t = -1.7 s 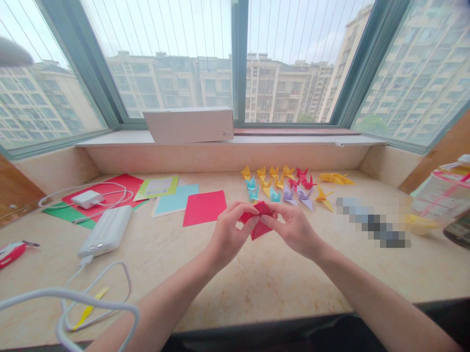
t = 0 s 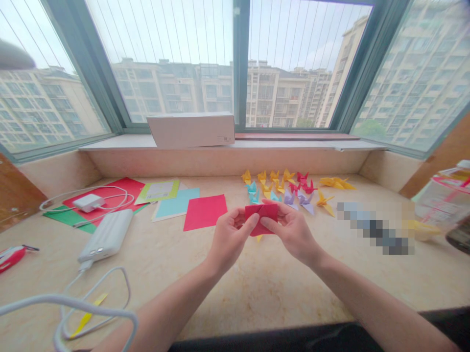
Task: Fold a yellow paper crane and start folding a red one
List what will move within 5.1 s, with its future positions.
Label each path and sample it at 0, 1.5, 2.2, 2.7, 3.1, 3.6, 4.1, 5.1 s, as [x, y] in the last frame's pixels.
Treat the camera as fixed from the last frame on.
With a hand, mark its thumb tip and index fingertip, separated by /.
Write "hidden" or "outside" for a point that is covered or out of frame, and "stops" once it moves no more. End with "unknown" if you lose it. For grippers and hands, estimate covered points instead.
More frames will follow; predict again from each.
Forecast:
folded red origami paper: [261, 218] [256, 215] [257, 219] [260, 225] [259, 218] [262, 221] [256, 219] [252, 220]
left hand: [259, 216]/[260, 212] [255, 213]/[255, 210] [257, 215]/[257, 211] [263, 223]/[260, 221] [266, 223]/[265, 226] [270, 227]/[270, 228] [266, 222]/[264, 221] [262, 220]/[265, 223]
right hand: [263, 218]/[260, 202] [260, 222]/[258, 217] [259, 222]/[255, 217] [261, 220]/[263, 222] [264, 214]/[265, 217] [266, 213]/[267, 209] [269, 218]/[257, 210] [261, 223]/[257, 215]

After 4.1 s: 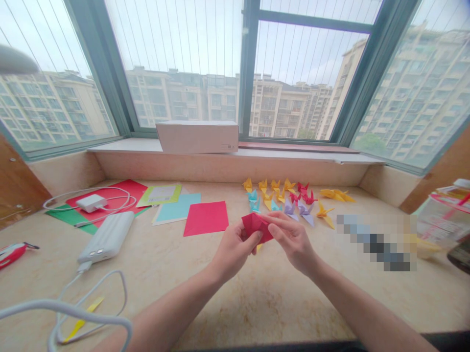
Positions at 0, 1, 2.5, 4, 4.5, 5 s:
folded red origami paper: [258, 227] [253, 228] [265, 237] [255, 224] [258, 225] [255, 222]
left hand: [267, 231]/[265, 230] [263, 228]/[266, 232] [266, 234]/[264, 247] [262, 224]/[260, 231] [262, 225]/[260, 229] [259, 222]/[241, 199]
right hand: [270, 227]/[259, 218] [262, 232]/[258, 223] [266, 225]/[260, 227] [264, 226]/[259, 213] [275, 214]/[272, 208] [267, 224]/[268, 216]

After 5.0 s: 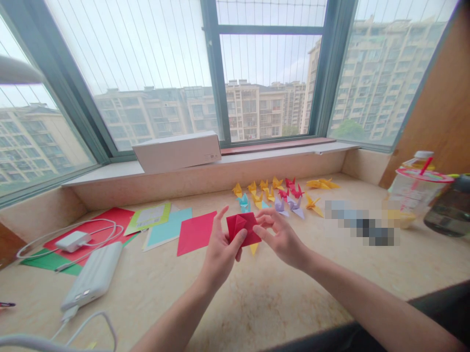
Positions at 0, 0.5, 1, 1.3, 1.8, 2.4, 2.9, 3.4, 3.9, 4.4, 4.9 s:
folded red origami paper: [244, 229] [242, 226] [252, 224] [251, 236] [249, 240] [251, 239] [258, 241] [258, 236] [252, 230] [247, 227] [251, 227]
left hand: [247, 228]/[229, 208] [243, 227]/[244, 223] [248, 234]/[246, 245] [247, 229]/[249, 234] [239, 224]/[243, 231] [240, 225]/[243, 232] [253, 237]/[254, 252] [253, 237]/[255, 254] [242, 228]/[254, 227] [244, 230]/[237, 210] [244, 228]/[244, 219]
right hand: [256, 228]/[256, 220] [257, 231]/[244, 221] [260, 221]/[254, 222] [257, 225]/[253, 222] [260, 231]/[249, 232] [261, 225]/[256, 228] [258, 227]/[255, 213] [257, 228]/[255, 211] [259, 223]/[258, 218] [259, 226]/[250, 222] [256, 229]/[254, 238]

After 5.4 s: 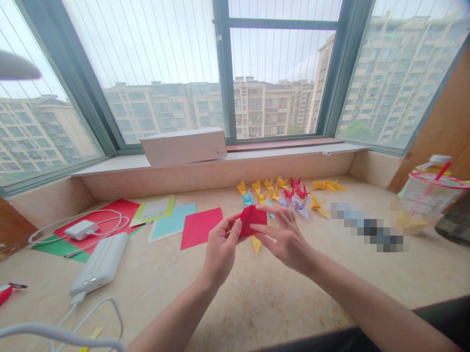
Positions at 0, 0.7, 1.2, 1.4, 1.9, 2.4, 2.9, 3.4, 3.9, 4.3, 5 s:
folded red origami paper: [252, 221] [256, 221] [258, 222] [256, 222] [256, 225] [259, 225] [255, 227] [254, 232] [254, 234] [253, 240] [249, 233]
left hand: [242, 221]/[245, 215] [247, 223]/[249, 219] [250, 227]/[247, 215] [249, 226]/[249, 215] [251, 231]/[255, 218] [245, 227]/[252, 219] [243, 223]/[247, 214] [254, 229]/[256, 221] [249, 226]/[254, 224] [248, 226]/[254, 226] [247, 225]/[247, 218]
right hand: [258, 235]/[249, 228] [259, 237]/[256, 238] [273, 214]/[275, 214] [268, 220]/[268, 217] [261, 228]/[263, 212] [266, 220]/[267, 216] [265, 224]/[263, 220] [265, 232]/[260, 223] [265, 226]/[256, 222] [263, 226]/[255, 224] [260, 226]/[257, 216]

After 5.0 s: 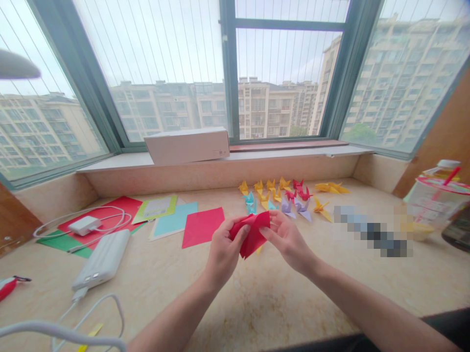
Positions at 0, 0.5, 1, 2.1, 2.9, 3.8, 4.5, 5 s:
folded red origami paper: [252, 234] [250, 234] [254, 239] [263, 239] [257, 235] [253, 232] [258, 224] [258, 228]
left hand: [249, 225]/[250, 219] [247, 223]/[251, 217] [235, 227]/[252, 218] [257, 231]/[256, 231] [249, 227]/[244, 219] [249, 227]/[253, 221] [251, 228]/[247, 214] [251, 225]/[254, 221]
right hand: [262, 227]/[259, 217] [259, 234]/[248, 225] [263, 240]/[250, 226] [264, 226]/[258, 225] [259, 232]/[259, 212] [257, 236]/[249, 224] [268, 220]/[261, 213] [268, 221]/[260, 213]

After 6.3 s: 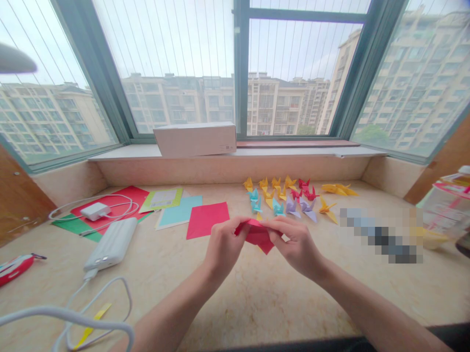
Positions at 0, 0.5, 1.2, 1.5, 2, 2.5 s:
folded red origami paper: [258, 235] [265, 225] [265, 223] [265, 225] [264, 228] [266, 241]
left hand: [246, 225]/[252, 222] [249, 223]/[254, 215] [249, 217]/[249, 214] [250, 221]/[253, 215] [257, 225]/[260, 225] [262, 235]/[265, 238]
right hand: [272, 232]/[258, 225] [280, 219]/[270, 217] [279, 216]/[270, 214] [276, 219]/[269, 211] [276, 223]/[267, 217] [266, 230]/[264, 231]

